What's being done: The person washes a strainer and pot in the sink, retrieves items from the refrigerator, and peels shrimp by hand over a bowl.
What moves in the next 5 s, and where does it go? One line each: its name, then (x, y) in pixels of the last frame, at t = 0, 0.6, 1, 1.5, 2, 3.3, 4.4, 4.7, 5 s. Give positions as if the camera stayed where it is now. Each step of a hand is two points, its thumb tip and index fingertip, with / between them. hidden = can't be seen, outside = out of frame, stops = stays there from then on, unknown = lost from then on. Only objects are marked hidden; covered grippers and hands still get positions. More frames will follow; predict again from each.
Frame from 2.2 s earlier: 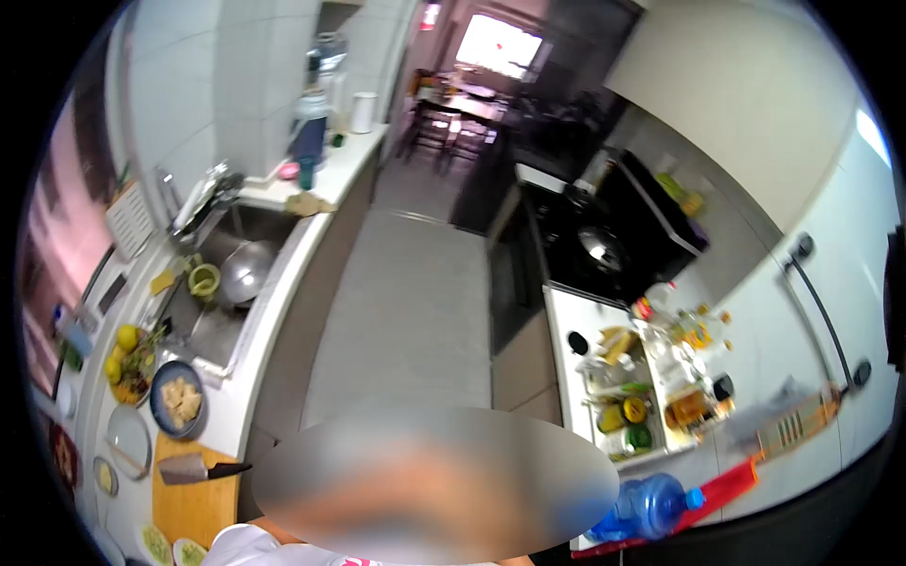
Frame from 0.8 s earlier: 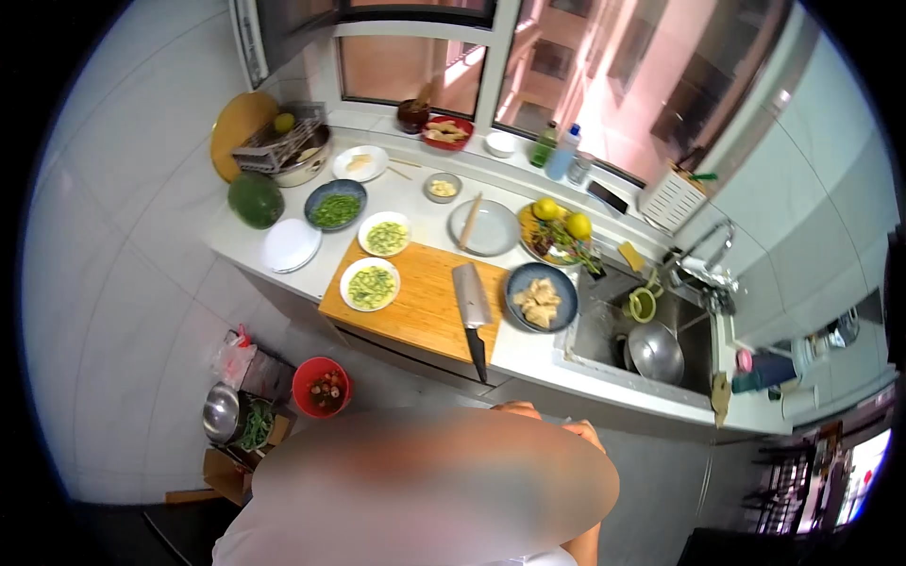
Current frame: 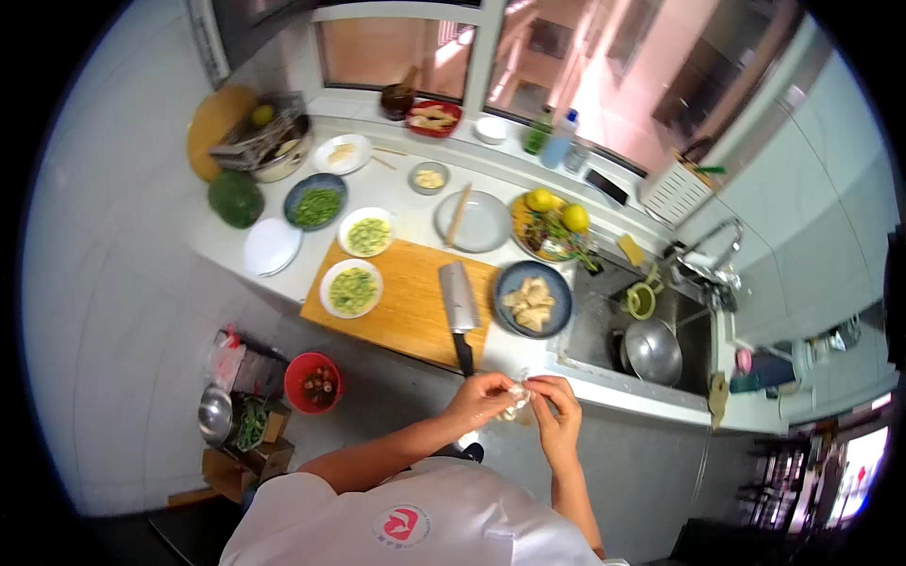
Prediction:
small clear plastic bag of garlic cloves: (517, 403) (554, 410) (565, 425) (595, 439) (666, 480) (619, 382) (732, 375) hidden hidden
left hand: (517, 397)/(518, 397) (551, 407)/(555, 404) (565, 427)/(569, 424) (601, 440)/(597, 437) (674, 473)/(671, 472) (619, 372)/(614, 373) (574, 383)/(572, 380) (523, 404)/(518, 400) (428, 390)/(425, 388)
right hand: (535, 396)/(532, 387) (561, 411)/(568, 405) (567, 426)/(574, 416) (603, 447)/(604, 430) (664, 489)/(666, 473) (630, 386)/(630, 375) (739, 372)/(740, 374) (737, 367)/(734, 363) (681, 358)/(677, 354)

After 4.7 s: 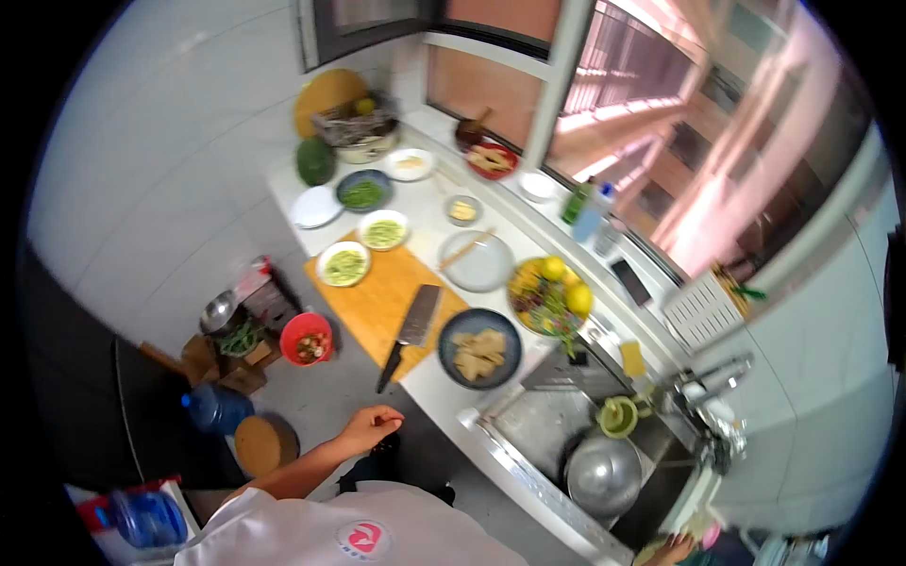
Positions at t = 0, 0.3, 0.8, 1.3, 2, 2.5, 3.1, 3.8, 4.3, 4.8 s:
white plate: (316, 207) (316, 207) (316, 207) (316, 207) (314, 202) (307, 195) (312, 186) (309, 186) (299, 177) (300, 156)
left hand: (398, 422)/(400, 418) (339, 364)/(342, 364) (293, 258)/(294, 260) (292, 213)/(289, 218) (300, 204)/(299, 206) (294, 187)/(300, 192) (302, 175)/(307, 180) (300, 178)/(305, 184) (290, 180)/(296, 183) (288, 162)/(296, 161)
right hand: (690, 536)/(690, 531) (610, 490)/(610, 485) (414, 359)/(427, 356) (350, 286)/(354, 283) (303, 216)/(320, 202) (308, 211)/(318, 199) (303, 210)/(306, 204) (305, 205)/(309, 206) (310, 215)/(313, 213) (304, 216)/(307, 216)

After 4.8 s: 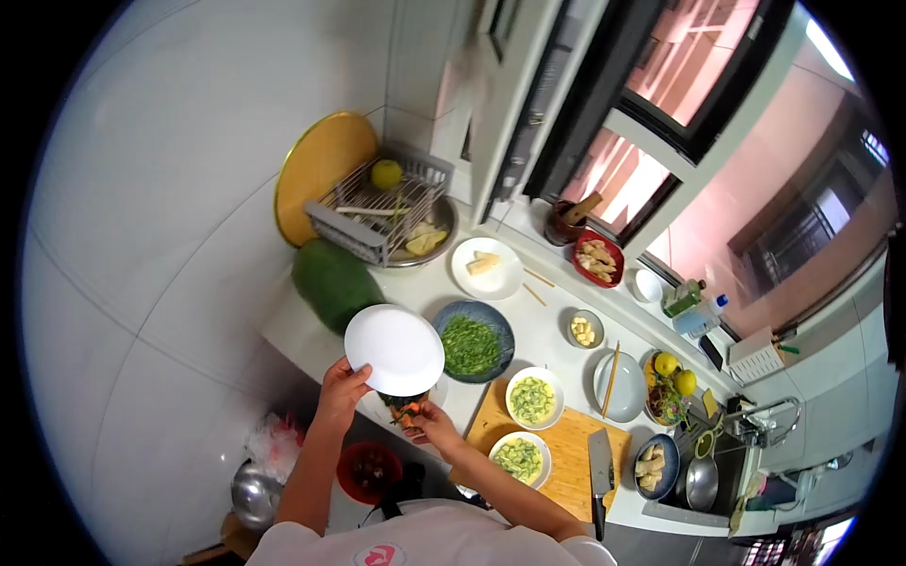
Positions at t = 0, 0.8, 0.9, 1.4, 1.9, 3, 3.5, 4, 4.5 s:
white plate: (395, 350) (495, 269) (493, 268) (477, 265) (486, 268) stops
cooked orange shrimp: (409, 413) (432, 437) (431, 436) (427, 435) (436, 400) (422, 394) (418, 414) (399, 440) (337, 495)
left hand: (371, 364)/(376, 351) (478, 268)/(478, 266) (476, 266)/(476, 265) (463, 270)/(458, 274) (454, 281)/(443, 274) (382, 414)/(383, 412) (364, 487)/(362, 483) (375, 493)/(367, 477) (335, 506)/(327, 499)
right hand: (412, 417)/(409, 410) (425, 444)/(423, 441) (427, 444)/(425, 440) (426, 441)/(423, 436) (442, 407)/(438, 398) (428, 396)/(426, 392) (429, 417)/(417, 405) (407, 443)/(401, 434) (344, 496)/(343, 488)

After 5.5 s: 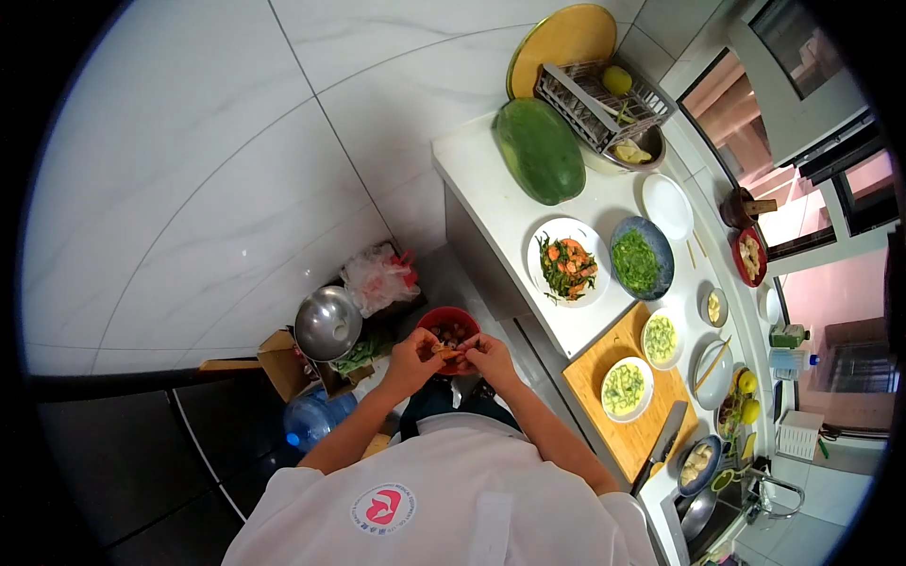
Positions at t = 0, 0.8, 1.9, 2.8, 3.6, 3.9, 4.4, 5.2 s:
cooked orange shrimp: (449, 352) (464, 359) (468, 349) (475, 345) (473, 342) (469, 347) (466, 358) (461, 356)
left hand: (443, 355)/(436, 343) (462, 365)/(460, 354) (466, 359)/(463, 352) (469, 354)/(466, 348) (466, 349)/(463, 344) (459, 346)/(461, 347) (469, 361)/(468, 351) (464, 365)/(462, 356)
right hand: (466, 352)/(463, 347) (470, 352)/(461, 359) (474, 352)/(464, 350) (482, 349)/(487, 342) (483, 353)/(489, 349) (489, 350)/(492, 348) (482, 357)/(482, 354) (473, 359)/(474, 354)

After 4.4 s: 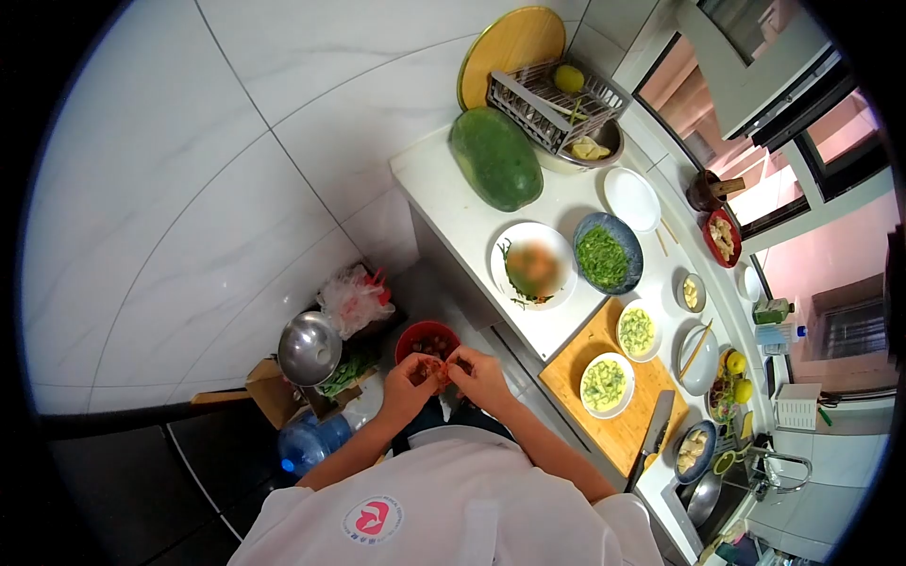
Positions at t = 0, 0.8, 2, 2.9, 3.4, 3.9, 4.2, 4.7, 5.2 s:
left hand: (439, 373)/(437, 362) (434, 376)/(430, 368) (431, 366)/(436, 360) (433, 374)/(427, 362) (437, 375)/(430, 367) (434, 371)/(428, 365) (434, 374)/(426, 368) (426, 381)/(419, 375) (419, 375)/(418, 362)

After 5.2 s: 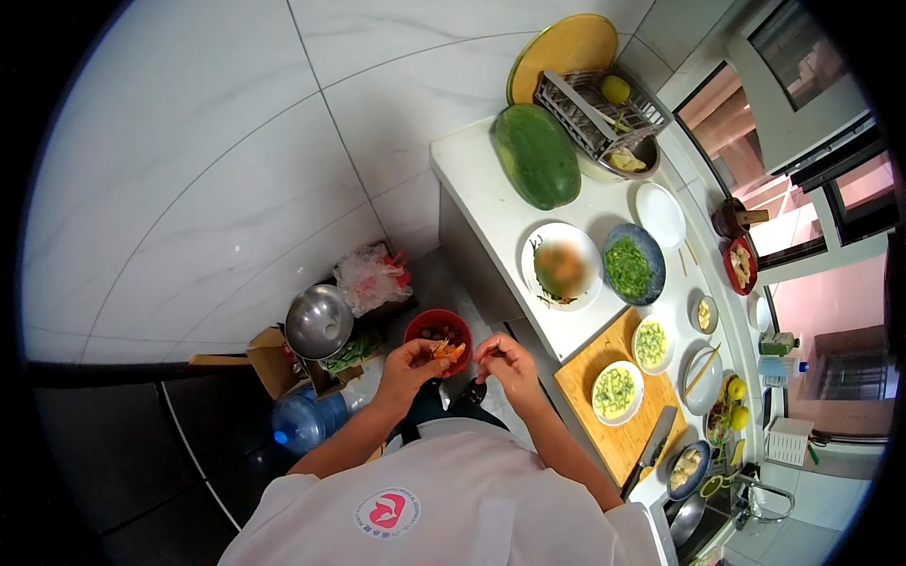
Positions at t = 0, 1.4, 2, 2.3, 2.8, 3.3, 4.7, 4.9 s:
cooked orange shrimp: (447, 351) (450, 359) (447, 365) (449, 376) (456, 372) (461, 371) (450, 350) (457, 350)
left hand: (445, 360)/(444, 347) (443, 363)/(447, 350) (449, 367)/(450, 364) (451, 376)/(455, 374) (449, 376)/(454, 363) (450, 378)/(454, 366) (446, 357)/(445, 348) (451, 357)/(449, 348)
right hand: (484, 359)/(481, 357) (467, 360)/(465, 361) (462, 368)/(458, 357) (461, 379)/(462, 373) (465, 366)/(467, 367) (474, 363)/(470, 365) (482, 357)/(482, 356) (473, 358)/(473, 351)

